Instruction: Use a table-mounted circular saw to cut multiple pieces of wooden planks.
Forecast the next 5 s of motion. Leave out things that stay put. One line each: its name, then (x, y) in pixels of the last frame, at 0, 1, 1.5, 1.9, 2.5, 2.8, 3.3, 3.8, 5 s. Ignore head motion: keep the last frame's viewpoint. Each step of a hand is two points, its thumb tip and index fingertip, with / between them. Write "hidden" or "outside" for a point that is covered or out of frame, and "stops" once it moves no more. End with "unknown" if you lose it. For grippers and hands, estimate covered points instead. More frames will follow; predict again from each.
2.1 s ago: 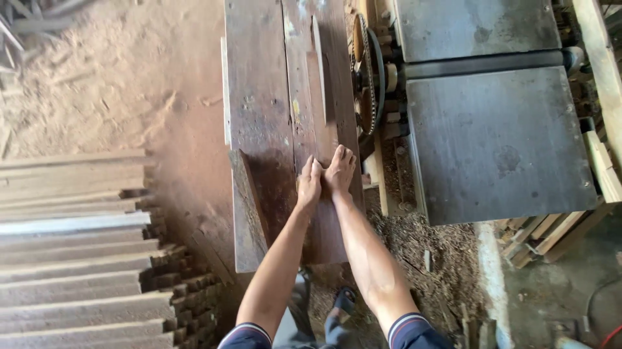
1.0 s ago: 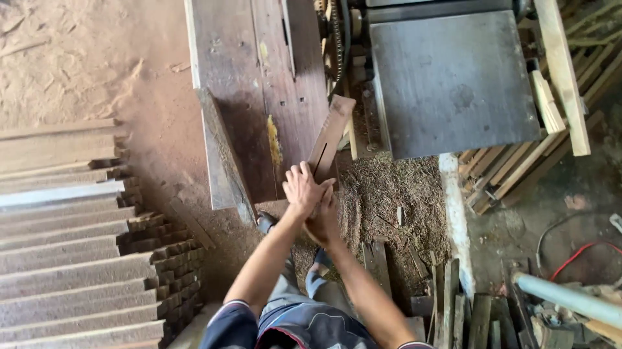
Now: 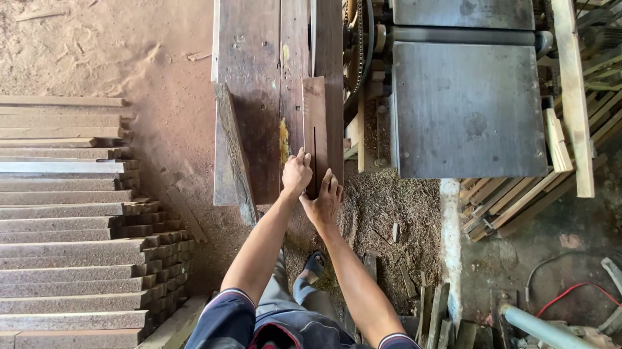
reddish-brown short wooden plank: (315, 134) (316, 112) (316, 104) (317, 89) (322, 149) (317, 176) (233, 233) hidden hidden
brown short wooden plank with weathered edge: (235, 151) (235, 151) (235, 151) (235, 151) (235, 151) (239, 150) (188, 244) (185, 275) (242, 222)
left hand: (309, 154)/(303, 147) (309, 133)/(304, 127) (310, 141)/(305, 132) (311, 125)/(307, 115) (297, 168)/(286, 166) (250, 188)/(231, 186) (186, 267)/(204, 251) (173, 283)/(186, 276) (258, 260)/(249, 249)
right hand: (301, 195)/(332, 169) (300, 166)/(332, 147) (303, 160)/(334, 137) (306, 143)/(334, 120) (312, 205)/(341, 190) (316, 235)/(336, 213) (272, 267)/(262, 258) (276, 247)/(270, 258) (247, 309)/(272, 257)

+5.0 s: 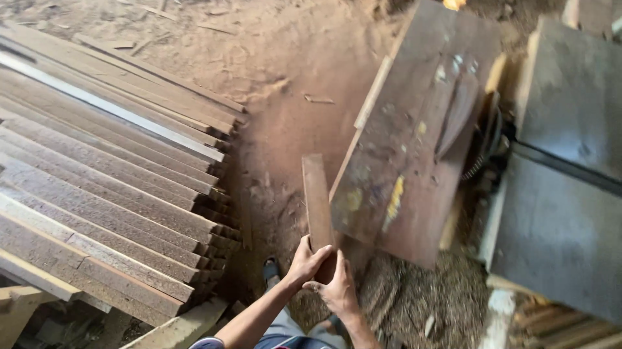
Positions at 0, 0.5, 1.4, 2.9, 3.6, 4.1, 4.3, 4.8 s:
brown short wooden plank with weathered edge: (319, 213) (400, 220) (404, 190) (413, 153) (421, 141) (412, 180) (392, 214) (408, 214)
left hand: (328, 247)/(317, 237) (401, 256)/(380, 224) (409, 217)/(390, 193) (395, 183)/(393, 179) (405, 169)/(403, 166) (394, 215)/(390, 207) (383, 248)/(383, 209) (375, 229)/(380, 197)
right hand: (306, 284)/(339, 250) (368, 269)/(397, 261) (371, 233)/(403, 231) (392, 194)/(418, 189) (398, 180)/(424, 176) (384, 223)/(415, 220) (382, 271)/(409, 261) (395, 254)/(411, 249)

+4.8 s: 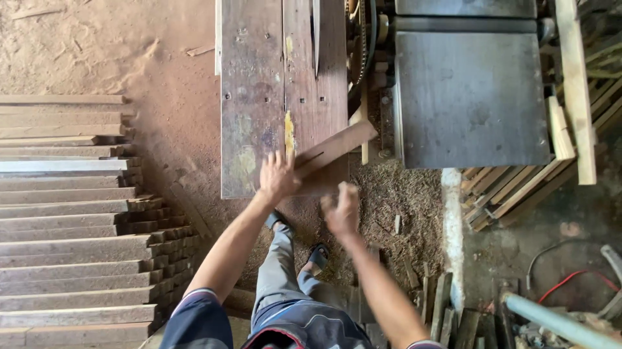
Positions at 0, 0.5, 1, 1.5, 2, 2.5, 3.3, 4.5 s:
brown short wooden plank with weathered edge: (328, 151) (321, 151) (318, 128) (317, 122) (317, 113) (317, 103) (319, 81) (231, 245)
left hand: (300, 181)/(292, 147) (317, 170)/(308, 160) (312, 146)/(306, 138) (311, 137)/(305, 130) (313, 150)/(307, 141) (313, 138)/(307, 130) (315, 116)/(310, 108) (260, 256)/(254, 245)
right hand: (327, 197)/(342, 184) (308, 214)/(340, 189) (309, 187)/(335, 168) (306, 176)/(333, 159) (306, 168)/(336, 151) (304, 160)/(335, 140) (306, 140)/(337, 118) (279, 284)/(275, 264)

